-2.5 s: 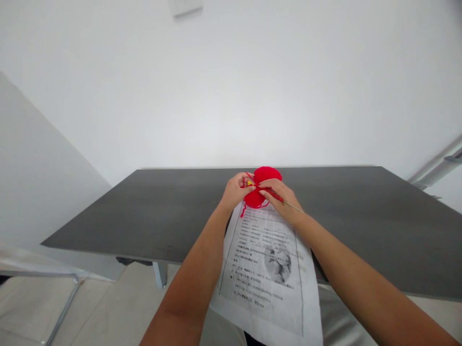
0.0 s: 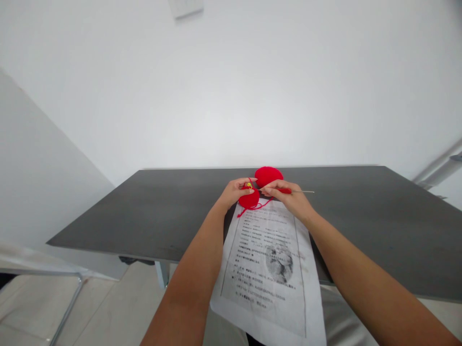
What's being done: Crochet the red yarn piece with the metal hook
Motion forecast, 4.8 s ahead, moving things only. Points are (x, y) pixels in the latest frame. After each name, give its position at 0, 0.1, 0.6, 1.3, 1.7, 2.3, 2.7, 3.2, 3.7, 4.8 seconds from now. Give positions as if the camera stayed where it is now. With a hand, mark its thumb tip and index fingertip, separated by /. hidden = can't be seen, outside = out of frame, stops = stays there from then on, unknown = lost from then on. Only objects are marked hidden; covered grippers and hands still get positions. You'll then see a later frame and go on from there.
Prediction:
metal crochet hook with red grip: (285, 190) (285, 190) (287, 189) (283, 193) (280, 197) (272, 202) (275, 202) (271, 202) (276, 201) (285, 188)
left hand: (256, 192)/(257, 180) (256, 193)/(257, 181) (254, 193)/(255, 184) (257, 194)/(260, 183) (259, 194)/(261, 177) (265, 188)/(262, 177) (262, 190)/(264, 180) (264, 187)/(265, 178) (262, 194)/(266, 185) (258, 193)/(260, 185)

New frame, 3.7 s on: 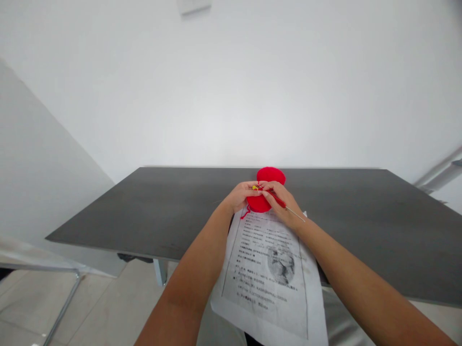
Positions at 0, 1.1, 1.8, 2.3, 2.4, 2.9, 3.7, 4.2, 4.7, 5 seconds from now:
red crocheted piece with yellow stitch marker: (259, 202) (253, 201) (252, 203) (245, 207) (244, 207) (242, 206) (241, 209) stops
metal crochet hook with red grip: (280, 202) (289, 189) (289, 186) (287, 188) (286, 189) stops
left hand: (266, 194)/(270, 185) (261, 193)/(263, 185) (262, 196)/(263, 188) (258, 201)/(262, 195) (256, 201)/(261, 195) (254, 199)/(260, 193) (253, 206)/(258, 202) stops
right hand: (265, 193)/(262, 193) (269, 186)/(268, 188) (276, 179)/(271, 188) (274, 182)/(270, 190) (273, 184)/(269, 190) (273, 188)/(268, 191) (273, 190)/(268, 195) (273, 188)/(267, 194) (273, 193)/(268, 197) (273, 188)/(270, 197)

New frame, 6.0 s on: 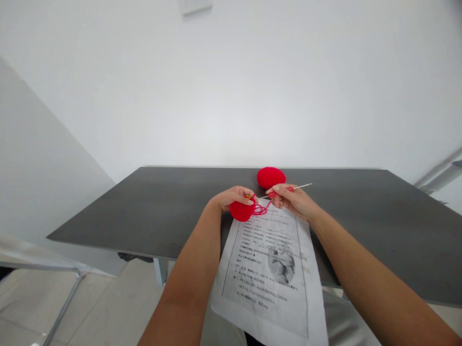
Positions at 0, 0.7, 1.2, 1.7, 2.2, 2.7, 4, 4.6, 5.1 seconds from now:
red crocheted piece with yellow stitch marker: (243, 210) (242, 211) (240, 213) (238, 212) (243, 213) (251, 204) (258, 205) (261, 206) (262, 209)
left hand: (255, 205)/(256, 203) (254, 207)/(254, 204) (253, 210)/(253, 209) (252, 209)/(253, 209) (255, 208)/(255, 205) (261, 196)/(260, 193) (266, 200)/(269, 188) (267, 200)/(271, 190) (270, 203)/(273, 194)
right hand: (273, 188)/(267, 193) (275, 189)/(269, 194) (275, 191)/(268, 197) (276, 193)/(270, 197) (276, 185)/(271, 192) (275, 181)/(266, 188) (266, 193)/(264, 190) stops

